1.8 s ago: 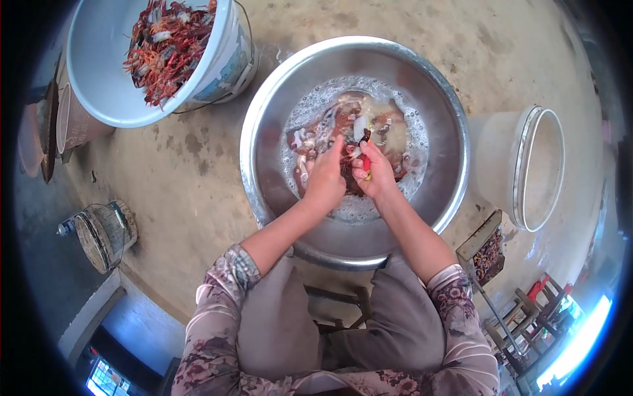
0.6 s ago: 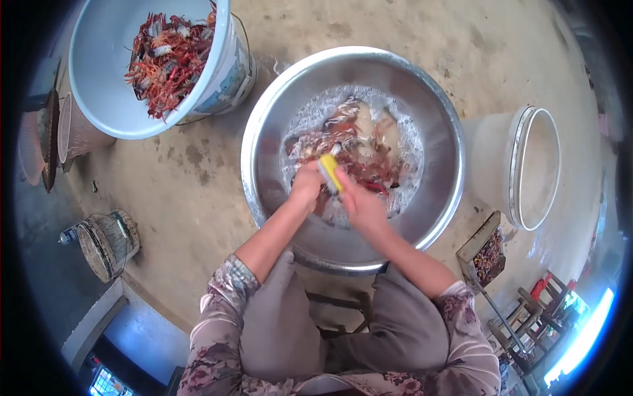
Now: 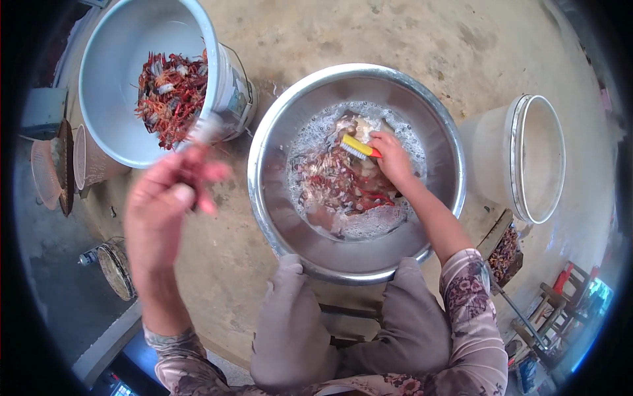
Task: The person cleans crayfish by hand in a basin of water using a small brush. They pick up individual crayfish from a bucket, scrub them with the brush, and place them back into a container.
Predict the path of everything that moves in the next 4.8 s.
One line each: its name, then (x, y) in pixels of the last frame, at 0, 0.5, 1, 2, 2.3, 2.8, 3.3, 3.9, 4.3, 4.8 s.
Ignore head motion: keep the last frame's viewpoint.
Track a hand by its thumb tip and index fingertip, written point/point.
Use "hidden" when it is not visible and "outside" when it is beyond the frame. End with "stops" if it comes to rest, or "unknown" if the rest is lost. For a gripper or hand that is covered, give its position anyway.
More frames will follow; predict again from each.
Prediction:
small yellow and red scrub brush: (362, 148) (387, 161) (377, 169) (339, 203) (336, 205) (336, 195) (344, 179) (333, 195) (360, 164) (350, 159)
dark red crayfish: hidden (368, 190) (343, 186) (331, 199) (328, 199) (330, 197) (341, 199) (327, 200) (339, 198) (345, 194)
left hand: (193, 185)/(205, 149) (338, 187)/(342, 176) (335, 172)/(348, 171) (330, 180)/(333, 183) (328, 180)/(329, 181) (332, 185)/(332, 186) (335, 184)/(335, 186) (327, 179)/(327, 181) (336, 183)/(339, 185) (340, 186)/(344, 186)
right hand: (381, 152)/(376, 145) (370, 179)/(375, 174) (382, 179)/(389, 162) (349, 206)/(348, 189) (348, 207)/(348, 189) (347, 202)/(348, 184) (348, 194)/(348, 176) (342, 204)/(343, 185) (363, 178)/(365, 166) (347, 183)/(354, 158)

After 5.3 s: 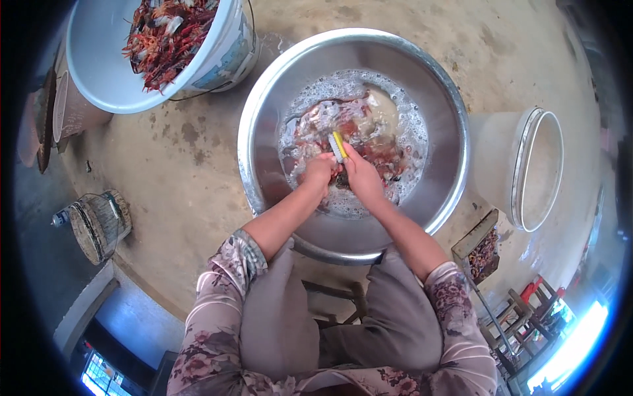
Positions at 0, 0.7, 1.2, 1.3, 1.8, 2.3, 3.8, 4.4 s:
small yellow and red scrub brush: (338, 148) (363, 131) (344, 154) (337, 167) (341, 151) (341, 146) (352, 157) (337, 161)
left hand: (332, 157)/(337, 154) (345, 171)/(351, 163) (336, 173)/(344, 172) (335, 166)/(343, 165) (337, 167)/(344, 165) (335, 166)/(344, 165) (338, 161)/(345, 156) (333, 161)/(340, 158)
right hand: (348, 166)/(347, 148) (356, 149)/(362, 132) (354, 176)/(352, 158) (353, 178)/(349, 160) (352, 170)/(349, 152) (350, 166)/(348, 150) (362, 171)/(361, 153) (350, 174)/(347, 155)

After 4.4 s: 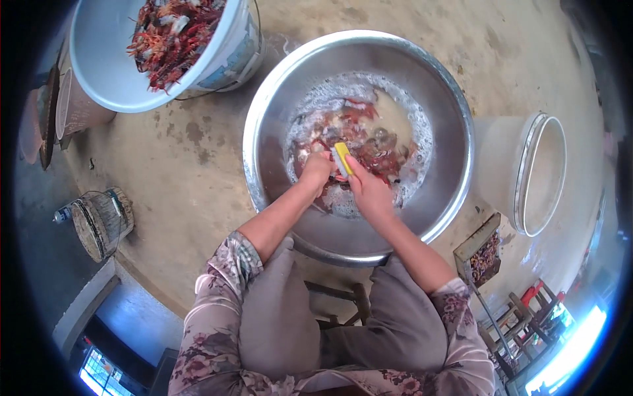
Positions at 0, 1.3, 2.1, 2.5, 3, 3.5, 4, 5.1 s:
small yellow and red scrub brush: (342, 160) (340, 154) (392, 118) (391, 130) (374, 137) (383, 140) (344, 175) (347, 165)
dark red crayfish: (333, 167) (324, 151) (123, 24) hidden hidden hidden hidden hidden
dark red crayfish: hidden hidden hidden (361, 156) (354, 162) (349, 162) (333, 171) (339, 174)
left hand: (338, 161)/(345, 158) (316, 140)/(322, 138) (113, 43)/(110, 6) (350, 145)/(355, 152) (349, 165)/(357, 155) (341, 163)/(343, 157) (335, 158)/(334, 157) (337, 159)/(336, 155)
right hand: (355, 174)/(352, 155) (354, 176)/(355, 155) (392, 141)/(397, 132) (374, 157)/(380, 145) (365, 164)/(368, 151) (375, 162)/(377, 150) (356, 185)/(356, 168) (356, 179)/(356, 163)

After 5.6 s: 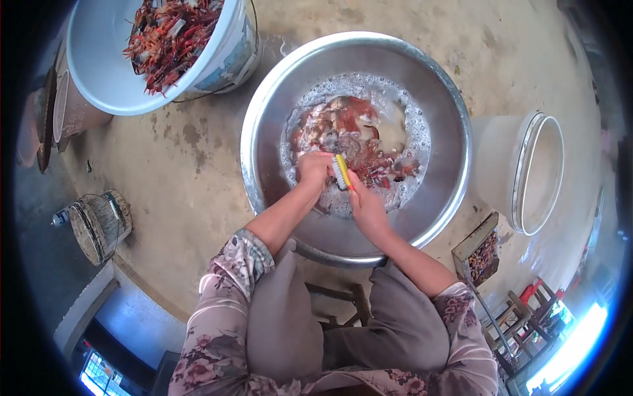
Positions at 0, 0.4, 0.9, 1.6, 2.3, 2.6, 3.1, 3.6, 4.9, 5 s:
small yellow and red scrub brush: (342, 173) (350, 154) (373, 132) (369, 144) (342, 162) (353, 155) (341, 171) (361, 137) (405, 129) (409, 129)
dark red crayfish: (330, 171) (344, 168) (346, 163) (351, 169) (335, 173) (337, 160) (327, 159) (332, 158) (113, 36) hidden
left hand: (332, 155)/(333, 153) (342, 160)/(342, 156) (338, 162)/(341, 157) (349, 161)/(356, 162) (334, 162)/(339, 161) (333, 158)/(339, 153) (327, 155)/(327, 149) (332, 161)/(329, 152) (117, 54)/(115, 20) (172, 79)/(178, 39)
right hand: (354, 183)/(354, 166) (360, 176)/(359, 160) (373, 152)/(377, 136) (361, 162)/(370, 146) (355, 177)/(353, 161) (365, 169)/(363, 156) (351, 181)/(347, 167) (364, 155)/(362, 144) (394, 150)/(393, 150) (396, 149)/(395, 148)

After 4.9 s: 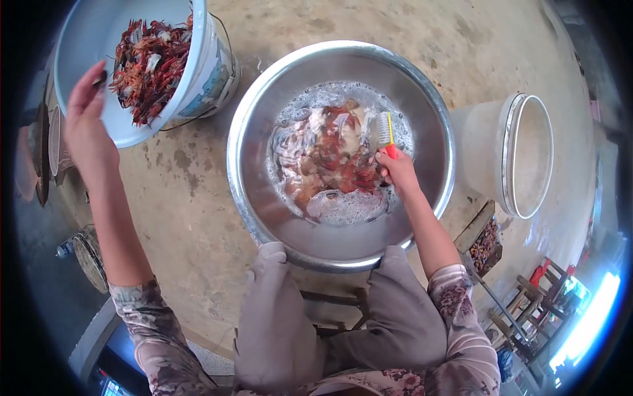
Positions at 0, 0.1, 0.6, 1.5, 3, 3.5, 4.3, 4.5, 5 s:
small yellow and red scrub brush: (387, 134) (390, 134) (358, 127) (327, 176) (334, 152) (328, 158) (325, 170) (324, 175) (349, 137)
dark red crayfish: (377, 170) (375, 169) (343, 177) (321, 184) (335, 175) (334, 177) (332, 183) (328, 184) (340, 181)
left hand: (106, 95)/(100, 64) (158, 115)/(158, 79) (339, 161)/(349, 160) (317, 166)/(320, 165) (325, 160)/(327, 160) (326, 157)/(328, 159) (322, 154)/(325, 154) (317, 154)/(322, 156) (343, 164)/(344, 168)
right hand: (379, 155)/(378, 156) (379, 154)/(378, 154) (360, 149)/(363, 143) (339, 180)/(336, 165) (341, 170)/(340, 152) (342, 169)/(337, 155) (338, 185)/(334, 169) (338, 183)/(334, 167) (354, 155)/(358, 135)

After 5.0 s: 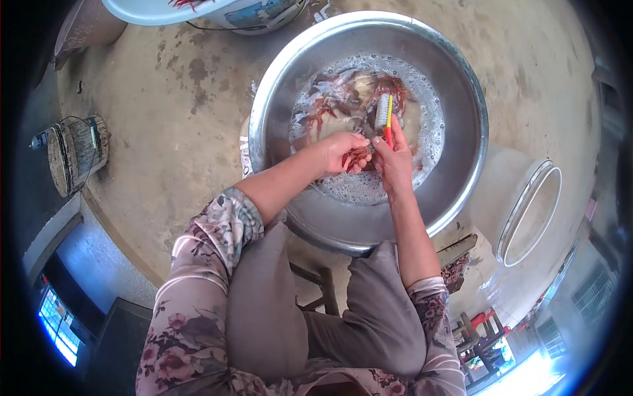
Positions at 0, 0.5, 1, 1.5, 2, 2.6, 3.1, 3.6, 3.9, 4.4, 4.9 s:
small yellow and red scrub brush: (385, 117) (398, 115) (351, 151) (394, 125) (394, 120) (391, 135) (357, 132) (393, 123) (405, 130) (358, 140) (396, 140)
dark red crayfish: (356, 155) (362, 145) (339, 156) (360, 148) (377, 147) (345, 150) (349, 154) (368, 160) (359, 145) (344, 144) (346, 135)
left hand: (366, 140)/(366, 145) (359, 154)/(371, 151) (347, 144)/(356, 139) (359, 156)/(366, 151) (370, 150)/(371, 129) (351, 136)/(353, 139) (348, 146)/(354, 143) (358, 165)/(363, 163) (355, 151)/(362, 147) (345, 144)/(352, 142) (349, 140)/(351, 130)
right hand: (384, 137)/(393, 119) (395, 134)/(401, 121) (362, 167)/(364, 147) (390, 142)/(392, 130) (389, 138)/(389, 133) (388, 148)/(399, 135) (366, 154)/(369, 138) (385, 143)/(392, 127) (405, 146)/(410, 134) (366, 160)/(369, 139) (389, 158)/(393, 143)

